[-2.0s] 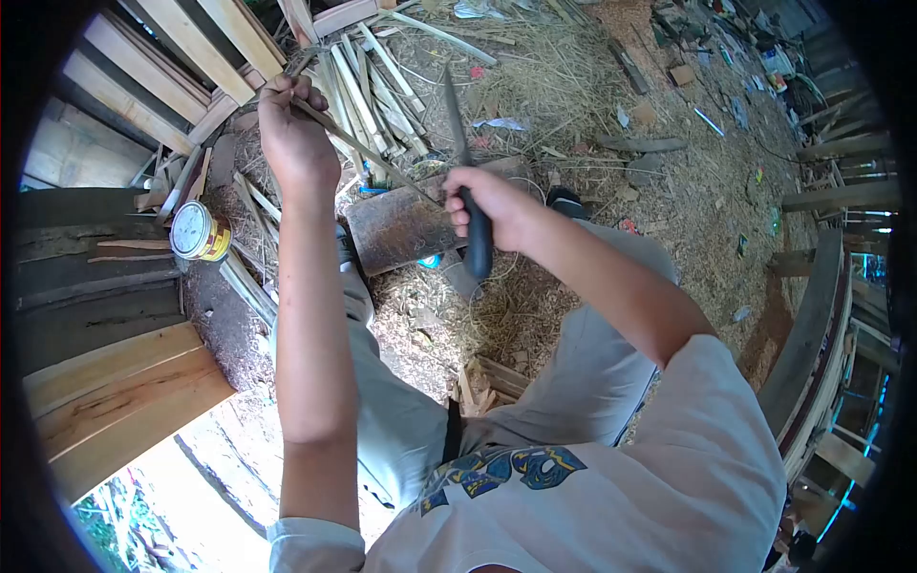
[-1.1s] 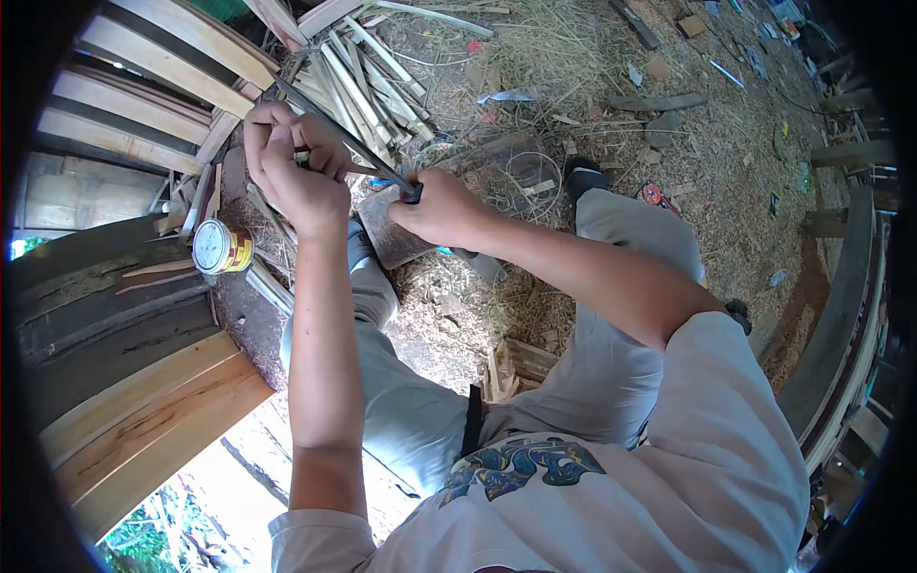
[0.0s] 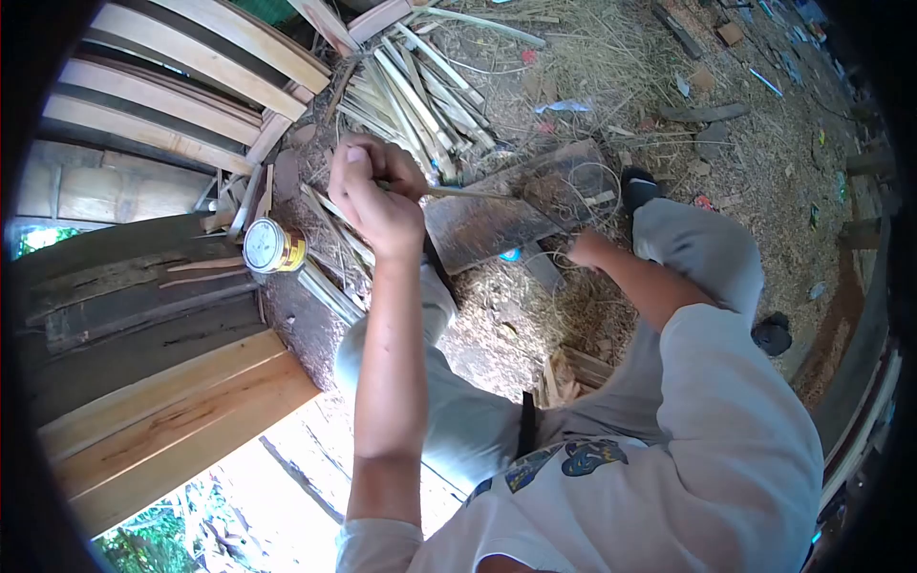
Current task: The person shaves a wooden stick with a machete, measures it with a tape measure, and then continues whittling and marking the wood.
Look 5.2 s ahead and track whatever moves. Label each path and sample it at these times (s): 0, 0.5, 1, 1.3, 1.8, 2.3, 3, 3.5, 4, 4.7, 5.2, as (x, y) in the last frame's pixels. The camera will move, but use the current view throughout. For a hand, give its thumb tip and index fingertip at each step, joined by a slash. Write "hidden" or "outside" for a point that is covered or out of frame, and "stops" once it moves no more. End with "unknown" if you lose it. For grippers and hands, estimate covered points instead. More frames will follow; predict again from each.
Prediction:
machete with black handle: (542, 219) (451, 175) (496, 194) (523, 215) (471, 185) (545, 229) (536, 244) (464, 174) (527, 243) (543, 250) (473, 224)
flat wooden stick: (441, 191) (423, 176) (428, 171) (438, 173) (440, 178) (432, 191) (431, 202) (415, 209) (399, 210) (411, 216) (417, 233)
left hand: (351, 148)/(382, 164) (368, 130)/(391, 153) (356, 120)/(381, 149) (346, 120)/(385, 146) (327, 125)/(379, 153) (310, 140)/(367, 165) (375, 114)/(393, 151) (361, 121)/(371, 130) (335, 137)/(331, 141) (326, 144)/(354, 173) (336, 161)/(363, 185)
right hand: (562, 251)/(578, 256) (480, 231)/(499, 238) (513, 241)/(528, 247) (532, 259)/(543, 265) (491, 239)/(504, 245) (559, 267)/(569, 276) (533, 268)/(541, 277) (446, 227)/(465, 240) (520, 275)/(528, 282) (550, 291)/(559, 299) (466, 265)/(479, 272)

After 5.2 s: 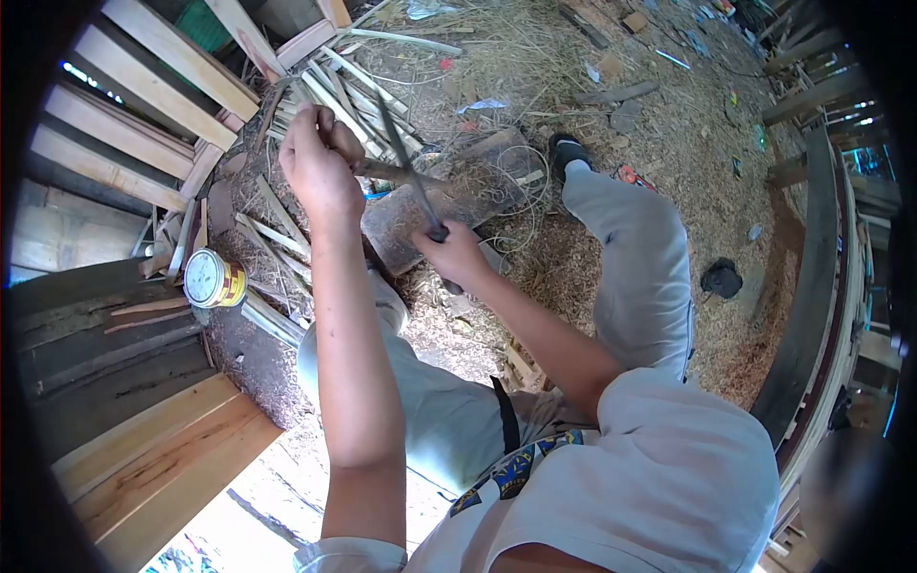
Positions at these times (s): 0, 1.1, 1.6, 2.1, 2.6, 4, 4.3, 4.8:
machete with black handle: (420, 193) (479, 130) (502, 182) (475, 173) (449, 230) (466, 254) (457, 255) (466, 228)
flat wooden stick: (380, 170) (429, 128) (472, 190) (516, 190) (509, 229) (522, 242) (518, 235) (522, 233)
left hand: (305, 105)/(329, 127) (376, 80)/(374, 87) (453, 154)/(447, 186) (487, 182)/(491, 216) (487, 255)/(489, 288) (509, 285)/(503, 309) (492, 269)/(495, 297) (502, 272)/(504, 296)
right hand: (418, 233)/(431, 242) (473, 152)/(480, 182) (509, 208)/(510, 229) (515, 206)/(504, 235) (514, 266)/(509, 284) (522, 274)/(523, 289) (521, 280)/(519, 299) (515, 259)/(518, 285)

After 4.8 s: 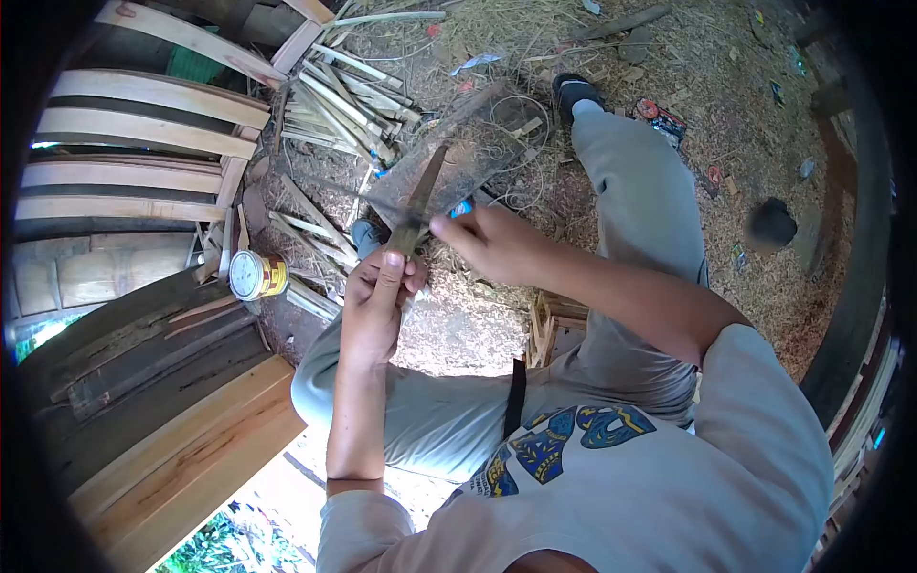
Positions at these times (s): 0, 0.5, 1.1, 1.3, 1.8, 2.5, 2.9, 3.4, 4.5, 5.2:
machete with black handle: (383, 208) (401, 206) (370, 232) (395, 206) (443, 186) (436, 191) (446, 201) (378, 167) (417, 165) (440, 175)
flat wooden stick: (417, 205) (410, 213) (400, 217) (403, 217) (358, 209) (313, 220) (300, 216) (323, 215) (334, 198) (318, 198)
left hand: (391, 252)/(411, 273) (384, 249)/(404, 277) (378, 259)/(397, 270) (382, 263)/(401, 274) (299, 255)/(301, 265) (250, 232)/(247, 224) (244, 196)/(258, 183) (245, 145)/(271, 151) (248, 131)/(274, 143) (239, 156)/(255, 153)
right hand: (435, 230)/(459, 254) (427, 223)/(456, 251) (416, 236)/(447, 258) (423, 224)/(456, 249) (445, 198)/(467, 232) (440, 197)/(455, 227) (441, 220)/(456, 231) (370, 207)/(390, 209) (425, 213)/(439, 218) (462, 225)/(474, 232)

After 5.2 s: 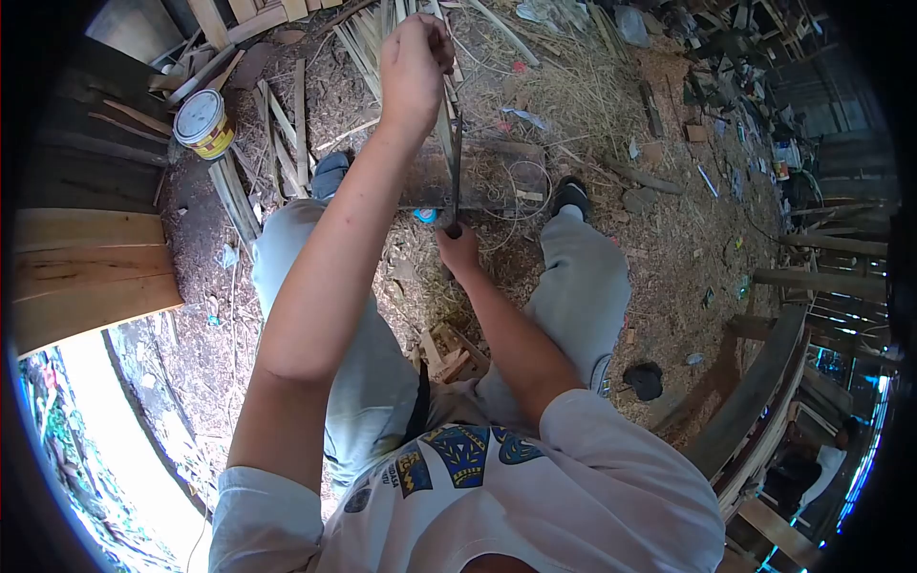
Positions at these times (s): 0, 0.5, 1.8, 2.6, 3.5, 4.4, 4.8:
machete with black handle: (456, 179) (469, 200) (486, 182) stops
flat wooden stick: (444, 126) (376, 107) (368, 88) (382, 41) (584, 95) (461, 106) (447, 106)
blue and pink tape measure: (424, 215) (424, 215) (420, 223) (529, 140) (580, 153) (518, 173) (548, 130)
left hand: (431, 22)/(444, 38) (299, 38)/(300, 33) (344, 95)/(354, 97) (462, 157)/(446, 111) (526, 206)/(530, 184) (438, 36)/(462, 49) (428, 48)/(435, 58)
right hand: (439, 230)/(444, 243) (480, 237)/(488, 239) (419, 223)/(434, 226) (528, 138)/(523, 133) (569, 117)/(567, 121) (506, 131)/(498, 147) (547, 121)/(536, 122)

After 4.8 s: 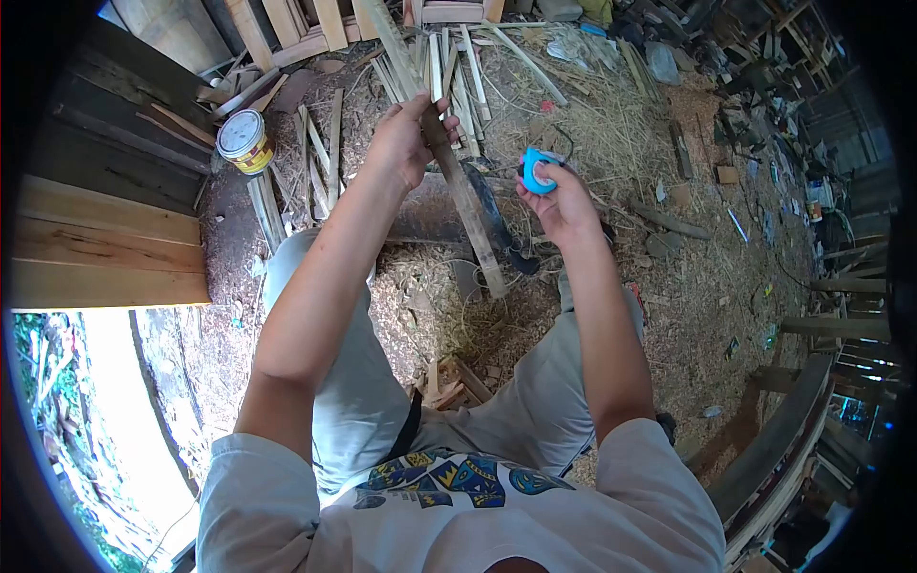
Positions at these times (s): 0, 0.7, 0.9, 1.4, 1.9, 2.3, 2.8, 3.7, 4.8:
flat wooden stick: (441, 148) (516, 155) (512, 154) (514, 160) (527, 172) (524, 169) (523, 173) (505, 131) (388, 145)
blue and pink tape measure: (540, 170) (606, 147) (604, 151) (594, 151) (626, 152) (611, 163) (598, 175) (531, 156) (477, 243)
left hand: (421, 93)/(432, 101) (498, 156)/(518, 190) (496, 153)/(515, 186) (498, 158)/(515, 190) (514, 169)/(521, 200) (511, 169)/(514, 200) (510, 177)/(513, 203) (497, 130)/(523, 146) (325, 74)/(356, 80)
right hand: (539, 162)/(531, 163) (596, 139)/(627, 124) (590, 142)/(615, 133) (589, 140)/(580, 147) (617, 141)/(634, 122) (605, 152)/(618, 130) (589, 163)/(603, 123) (522, 157)/(535, 118) (468, 249)/(484, 222)

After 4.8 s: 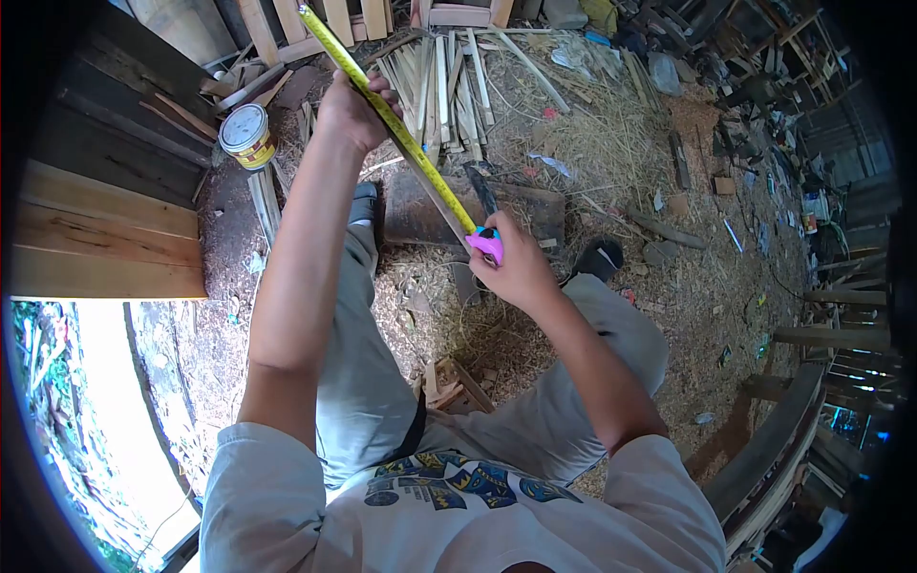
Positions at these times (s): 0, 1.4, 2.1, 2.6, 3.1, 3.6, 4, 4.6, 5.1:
flat wooden stick: (400, 146) (416, 98) (394, 94) (394, 100) (422, 119) (382, 114) (367, 99) (356, 81) (398, 163)
blue and pink tape measure: (486, 246) (493, 223) (483, 231) (485, 229) (547, 192) (493, 241) (469, 232) (458, 229) (444, 226)
left hand: (340, 71)/(372, 80) (407, 98)/(446, 108) (386, 94)/(423, 100) (386, 92)/(423, 103) (413, 110)/(438, 130) (379, 91)/(392, 103) (372, 89)/(376, 95) (372, 86)/(374, 92) (246, 99)/(272, 94)
right hand: (476, 252)/(493, 226) (477, 226)/(500, 209) (466, 234)/(489, 212) (472, 232)/(495, 210) (527, 190)/(552, 180) (479, 238)/(490, 236) (463, 229)/(480, 223) (360, 179)/(360, 175) (410, 228)/(406, 230)

